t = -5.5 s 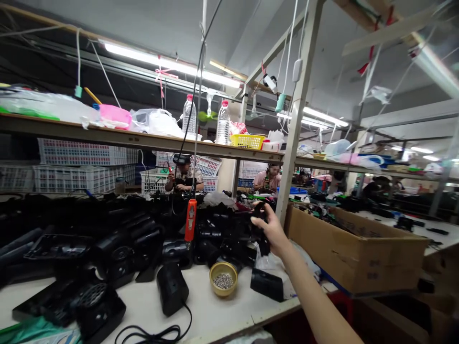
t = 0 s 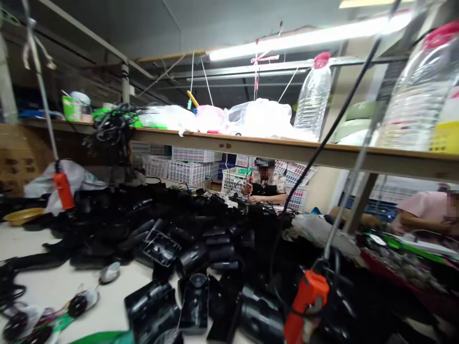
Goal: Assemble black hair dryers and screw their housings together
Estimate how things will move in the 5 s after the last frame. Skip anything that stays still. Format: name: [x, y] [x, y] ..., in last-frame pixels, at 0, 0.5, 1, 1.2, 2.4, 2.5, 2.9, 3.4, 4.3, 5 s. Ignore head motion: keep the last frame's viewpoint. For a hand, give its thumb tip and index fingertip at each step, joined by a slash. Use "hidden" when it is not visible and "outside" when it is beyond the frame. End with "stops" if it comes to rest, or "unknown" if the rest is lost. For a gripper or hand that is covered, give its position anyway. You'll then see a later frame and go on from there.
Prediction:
black plastic housing half-shell: [169, 338] [169, 338] [181, 335] outside outside stops

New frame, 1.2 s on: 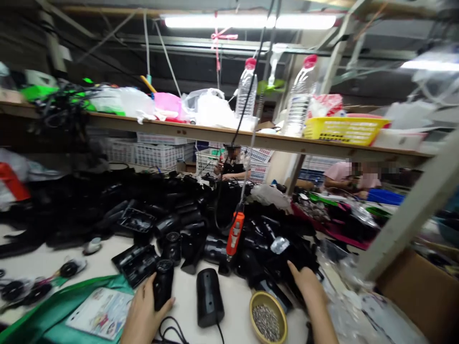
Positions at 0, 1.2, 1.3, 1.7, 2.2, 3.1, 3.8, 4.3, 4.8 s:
black cylindrical hair dryer body with cord: [209, 297] [196, 304] [199, 307] [206, 309] [207, 307] [203, 307] [202, 305] [200, 299] [194, 294]
black U-shaped bracket: hidden hidden [207, 308] [211, 309] [212, 306] [211, 308] [215, 307] [212, 303] [211, 298]
left hand: [167, 291]/[153, 273] [193, 318]/[192, 280] [202, 324]/[195, 281] [201, 333]/[201, 284] [201, 328]/[199, 282] [198, 323]/[195, 286] [202, 338]/[191, 294] [193, 307]/[197, 292] [201, 302]/[205, 316]

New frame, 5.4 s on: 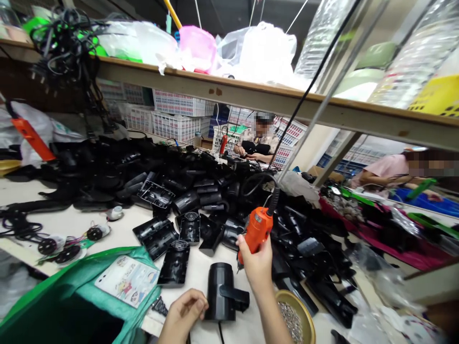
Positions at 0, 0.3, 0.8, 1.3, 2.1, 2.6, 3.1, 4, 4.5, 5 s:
black cylindrical hair dryer body with cord: [220, 291] [220, 291] [220, 291] [222, 291] [222, 294] [222, 297] [208, 301] [217, 323] [215, 319] [214, 316]
black U-shaped bracket: [236, 296] [236, 296] [237, 296] [238, 296] [237, 302] [234, 294] [229, 286] [231, 292] [230, 293] [231, 299]
orange electric screwdriver: [255, 235] [258, 250] [251, 266] [285, 266] [260, 254] [246, 254] [271, 253] [270, 226] stops
small silver screw: hidden [207, 301] [214, 296] [224, 288] hidden hidden hidden hidden hidden hidden
right hand: [241, 235]/[248, 228] [237, 245]/[236, 242] [229, 265]/[228, 261] [258, 260]/[258, 257] [236, 252]/[236, 250] [223, 259]/[224, 258] [258, 254]/[261, 245] [228, 292]/[225, 281] [226, 289]/[228, 279] [282, 318]/[279, 317]

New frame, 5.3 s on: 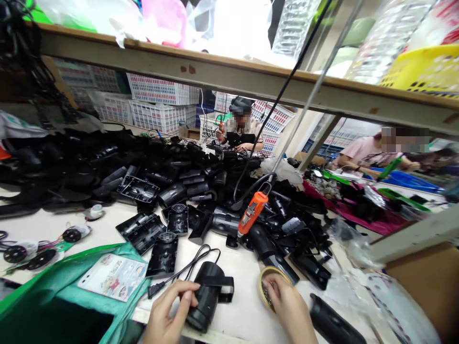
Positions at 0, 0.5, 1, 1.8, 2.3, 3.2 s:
black cylindrical hair dryer body with cord: [205, 296] [203, 300] [203, 300] [203, 300] [201, 306] [208, 292]
orange electric screwdriver: [252, 212] [252, 212] [230, 217] [214, 237] [216, 240] [237, 232]
left hand: [189, 292]/[197, 289] [205, 276]/[210, 277] [192, 279]/[194, 280] [190, 280]/[192, 280] [193, 284]/[197, 272] [210, 310]/[203, 269]
right hand: [265, 281]/[262, 287] [224, 260]/[225, 271] [224, 230]/[223, 218] [199, 243]/[197, 239] [202, 244]/[201, 239] [221, 232]/[221, 231]

